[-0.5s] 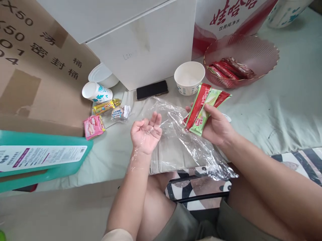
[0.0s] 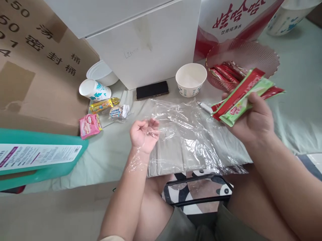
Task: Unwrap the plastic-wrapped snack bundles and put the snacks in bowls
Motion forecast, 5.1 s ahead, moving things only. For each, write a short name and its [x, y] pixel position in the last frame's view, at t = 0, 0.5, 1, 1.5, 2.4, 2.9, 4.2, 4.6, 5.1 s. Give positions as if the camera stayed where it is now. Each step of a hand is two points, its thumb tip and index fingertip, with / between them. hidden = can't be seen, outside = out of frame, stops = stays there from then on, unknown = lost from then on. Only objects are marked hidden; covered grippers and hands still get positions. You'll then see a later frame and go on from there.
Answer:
bunch of red and green snack sticks: [244, 98] [245, 65] [235, 67] stops
clear plastic wrap sheet: [181, 137] [173, 137] [177, 136] [172, 138] [173, 140] [170, 140] [193, 127] [178, 127] [175, 127]
left hand: [146, 123]/[142, 131] [142, 122]/[140, 124] [157, 123]/[152, 129] [150, 124]/[149, 126] [151, 122]/[143, 113] [143, 119]/[143, 120] [181, 148]/[187, 127] [163, 124]/[156, 107] [156, 123]/[159, 117]
right hand: [246, 93]/[238, 94] [299, 29]/[292, 36] [197, 120]/[196, 111] [196, 131]/[187, 121] [177, 175]/[170, 163] [182, 150]/[176, 143] [200, 120]/[195, 110] [215, 137]/[197, 132] [202, 135]/[203, 137]

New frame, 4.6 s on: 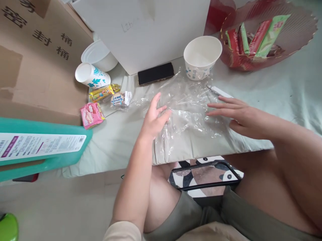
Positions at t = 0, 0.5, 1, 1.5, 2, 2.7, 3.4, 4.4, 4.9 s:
clear plastic wrap sheet: [185, 112] [181, 112] [202, 108] [208, 109] [210, 106] [202, 104] [198, 104] stops
left hand: [169, 110]/[161, 91] [162, 108]/[164, 102] [202, 177]/[205, 127] [205, 134]/[205, 134] [209, 134]/[215, 135] [168, 108]/[167, 113] [168, 104]/[168, 108] [160, 101]/[156, 106] [159, 104]/[151, 99]
right hand: [227, 122]/[207, 117] [215, 119]/[215, 121] [243, 90]/[248, 86] [255, 80]/[259, 77] [258, 76]/[265, 75] [235, 85]/[241, 77] [238, 87]/[235, 98] [240, 84]/[236, 91] [239, 85]/[246, 74]

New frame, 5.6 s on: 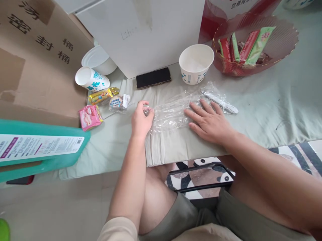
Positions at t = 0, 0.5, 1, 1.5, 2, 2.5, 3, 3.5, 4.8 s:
clear plastic wrap sheet: [181, 110] [181, 106] [186, 126] [193, 129] [184, 129] [194, 133] [189, 137] [191, 128] [175, 130]
left hand: [151, 111]/[149, 105] [183, 120]/[188, 118] [165, 121]/[178, 117] [175, 118]/[168, 100] [173, 112]/[174, 115] [175, 117]/[173, 116] [177, 112]/[174, 114] [175, 111]/[172, 108] [170, 111]/[168, 107]
right hand: [189, 123]/[184, 111] [188, 122]/[185, 110] [194, 126]/[195, 119] [201, 114]/[200, 94] [193, 124]/[202, 94] [198, 113]/[197, 115] [196, 111]/[196, 112] [198, 103]/[198, 104] [186, 132]/[176, 123]

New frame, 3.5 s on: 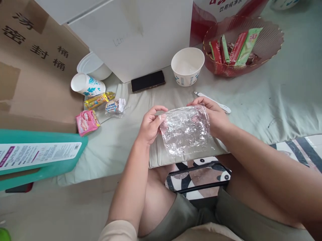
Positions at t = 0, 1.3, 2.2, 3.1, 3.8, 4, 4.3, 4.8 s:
clear plastic wrap sheet: [185, 130] [171, 132] [168, 128] [180, 118] [179, 120] [183, 120] [179, 122] [181, 119]
left hand: [169, 114]/[167, 111] [165, 114]/[163, 110] [159, 114]/[158, 111] [171, 119]/[167, 119] [167, 118]/[169, 115] [166, 117]/[165, 118] [159, 113]/[164, 116] [168, 119]/[167, 110]
right hand: [191, 106]/[191, 107] [181, 134]/[171, 125] [175, 154]/[166, 146] [199, 104]/[192, 105] [186, 115]/[187, 116] [193, 109]/[192, 112] [198, 116]/[191, 124] [185, 119]/[191, 118]

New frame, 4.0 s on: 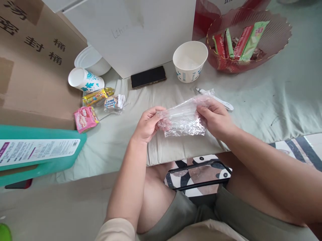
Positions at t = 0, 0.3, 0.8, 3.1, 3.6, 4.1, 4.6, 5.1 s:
clear plastic wrap sheet: [184, 117] [179, 119] [182, 116] hidden hidden [188, 67] stops
white and blue biscuit packet: [113, 102] [113, 102] [113, 102] [113, 102] [144, 114] [176, 108] [173, 106] [178, 108]
clear plastic wrap sheet: [115, 103] [115, 103] [115, 103] [115, 103] [145, 115] [178, 106] [177, 104] [182, 106]
white utility knife: [216, 99] [216, 99] [216, 99] [216, 99] [216, 99] [216, 99] [211, 96] [193, 115]
left hand: [167, 114]/[166, 114] [160, 110]/[165, 113] [168, 116]/[168, 106] [124, 109]/[122, 117] [121, 108]/[120, 117] [178, 107]/[175, 103] [181, 102]/[172, 99] [172, 99]/[173, 97]
right hand: [195, 106]/[194, 109] [200, 113]/[192, 121] [187, 116]/[193, 115] [124, 102]/[117, 91] [142, 123]/[137, 111] [177, 112]/[175, 112] [214, 100]/[214, 99] [184, 110]/[193, 125]

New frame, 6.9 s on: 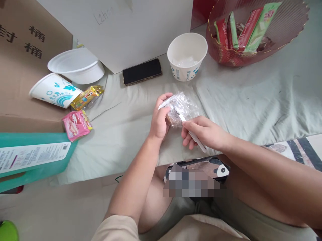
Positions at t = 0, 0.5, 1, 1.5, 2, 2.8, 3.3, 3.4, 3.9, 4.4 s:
white and blue biscuit packet: [175, 110] [167, 104] [165, 108] [172, 110] [187, 118] [175, 110] [175, 110] [174, 111] [174, 123] [174, 122]
clear plastic wrap sheet: [180, 108] [172, 104] [167, 107] [164, 103] [178, 112] [178, 105] [172, 109] [172, 110] [174, 131] [177, 135]
white utility knife: [192, 133] [196, 136] [211, 101] [214, 93] [217, 97] stops
left hand: [171, 105]/[170, 97] [158, 98]/[159, 93] [161, 106]/[156, 99] [155, 105]/[153, 110] [170, 108]/[165, 109] [141, 104]/[138, 106] [129, 103]/[128, 111] [127, 106]/[126, 116] [146, 134]/[146, 144] [155, 118]/[152, 119]
right hand: [179, 123]/[184, 139] [181, 127]/[188, 141] [209, 107]/[205, 98] [212, 99]/[210, 90] [189, 118]/[186, 114] [227, 92]/[219, 90] [216, 103]/[213, 105] [217, 108]/[215, 112] [202, 131]/[193, 142] [199, 110]/[194, 98]

